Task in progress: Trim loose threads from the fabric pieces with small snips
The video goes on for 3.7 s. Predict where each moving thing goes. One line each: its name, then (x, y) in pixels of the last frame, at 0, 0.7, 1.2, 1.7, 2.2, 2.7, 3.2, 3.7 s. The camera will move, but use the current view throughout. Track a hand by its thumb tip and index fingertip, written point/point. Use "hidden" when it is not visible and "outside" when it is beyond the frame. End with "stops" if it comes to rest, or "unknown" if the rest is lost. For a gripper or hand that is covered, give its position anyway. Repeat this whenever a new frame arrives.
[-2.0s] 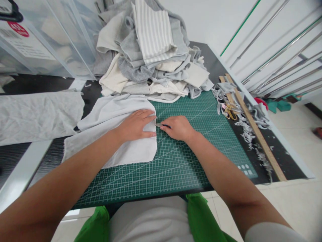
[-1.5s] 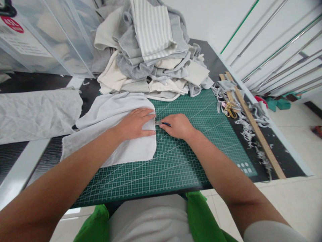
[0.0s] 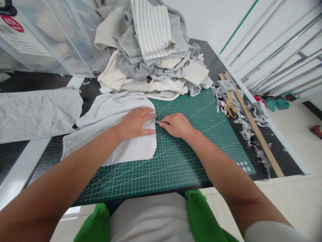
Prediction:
right hand: (159, 123)/(161, 124) (161, 127)/(161, 124) (160, 126)/(160, 123) (160, 125)/(161, 125) (160, 127)/(161, 124) stops

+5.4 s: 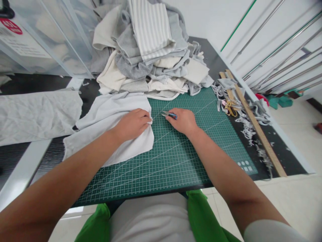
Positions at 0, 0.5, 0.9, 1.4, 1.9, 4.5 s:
small blue thread snips: (169, 115) (168, 115) (168, 114) (168, 115) (168, 113) (224, 153)
light gray fabric piece: (110, 126) (86, 121) (66, 116) (38, 111) stops
white fabric piece with gray reverse: hidden hidden hidden (136, 87) (134, 121) (155, 137)
right hand: (167, 116)/(168, 115) (165, 116)/(167, 114) (165, 115)/(167, 114) (165, 116)/(167, 114) (166, 115)/(168, 114) (221, 137)/(220, 146)

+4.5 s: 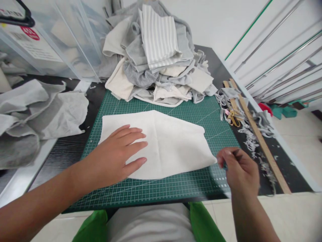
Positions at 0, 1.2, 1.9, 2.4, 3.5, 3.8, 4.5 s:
small blue thread snips: (226, 166) (180, 136) (180, 129) (184, 125) (185, 129) (182, 132) (175, 121)
white fabric piece with gray reverse: (157, 145) (153, 164) (156, 156) stops
left hand: (144, 158)/(148, 146) (154, 126)/(159, 125) (156, 124)/(159, 121) (156, 123)/(160, 115) (161, 138)/(164, 134) (161, 139)/(165, 133) (161, 139)/(166, 133)
right hand: (223, 149)/(222, 158) (182, 141)/(176, 138) (177, 134)/(173, 126) (187, 125)/(184, 127) (186, 128)/(182, 127) (183, 132)/(178, 130) (173, 121)/(170, 118)

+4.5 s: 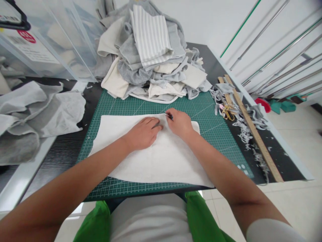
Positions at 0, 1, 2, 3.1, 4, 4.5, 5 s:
small blue thread snips: (170, 116) (153, 107) (149, 109) (152, 107) (162, 111) (167, 116) (236, 85)
white fabric piece with gray reverse: (152, 151) (152, 151) (151, 150) (151, 150) (152, 149) (154, 150) (162, 84)
left hand: (157, 134)/(162, 128) (157, 134)/(163, 128) (158, 134)/(162, 128) (160, 132)/(164, 124) (158, 130)/(159, 124) (145, 118)/(146, 115) (108, 64)/(108, 58)
right hand: (168, 116)/(165, 114) (152, 113)/(150, 112) (149, 114)/(149, 116) (154, 113)/(150, 113) (162, 116)/(160, 116) (169, 120)/(166, 119) (217, 81)/(216, 68)

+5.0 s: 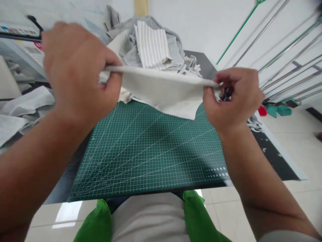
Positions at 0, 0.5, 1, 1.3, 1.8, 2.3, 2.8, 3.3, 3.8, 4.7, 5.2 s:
small blue thread snips: (226, 92) (181, 159) (164, 134) (167, 141) (166, 141) (167, 142) (165, 150) (162, 152) (160, 152) (157, 153) (156, 154)
white fabric piece with gray reverse: (164, 90) (150, 127) (151, 122) (151, 124) (150, 124) stops
left hand: (119, 75)/(118, 69) (123, 152)/(126, 148) (153, 135)/(152, 134) (154, 155)/(158, 134) (153, 160)/(158, 134) (150, 153)/(154, 142) (149, 155)/(153, 145) (146, 154)/(153, 145) stops
right hand: (211, 88)/(210, 78) (181, 157)/(176, 157) (162, 136)/(160, 134) (161, 150)/(162, 138) (162, 158)/(160, 136) (162, 158)/(160, 136) (163, 151)/(159, 147) (160, 154)/(155, 150) (160, 154)/(155, 151) stops

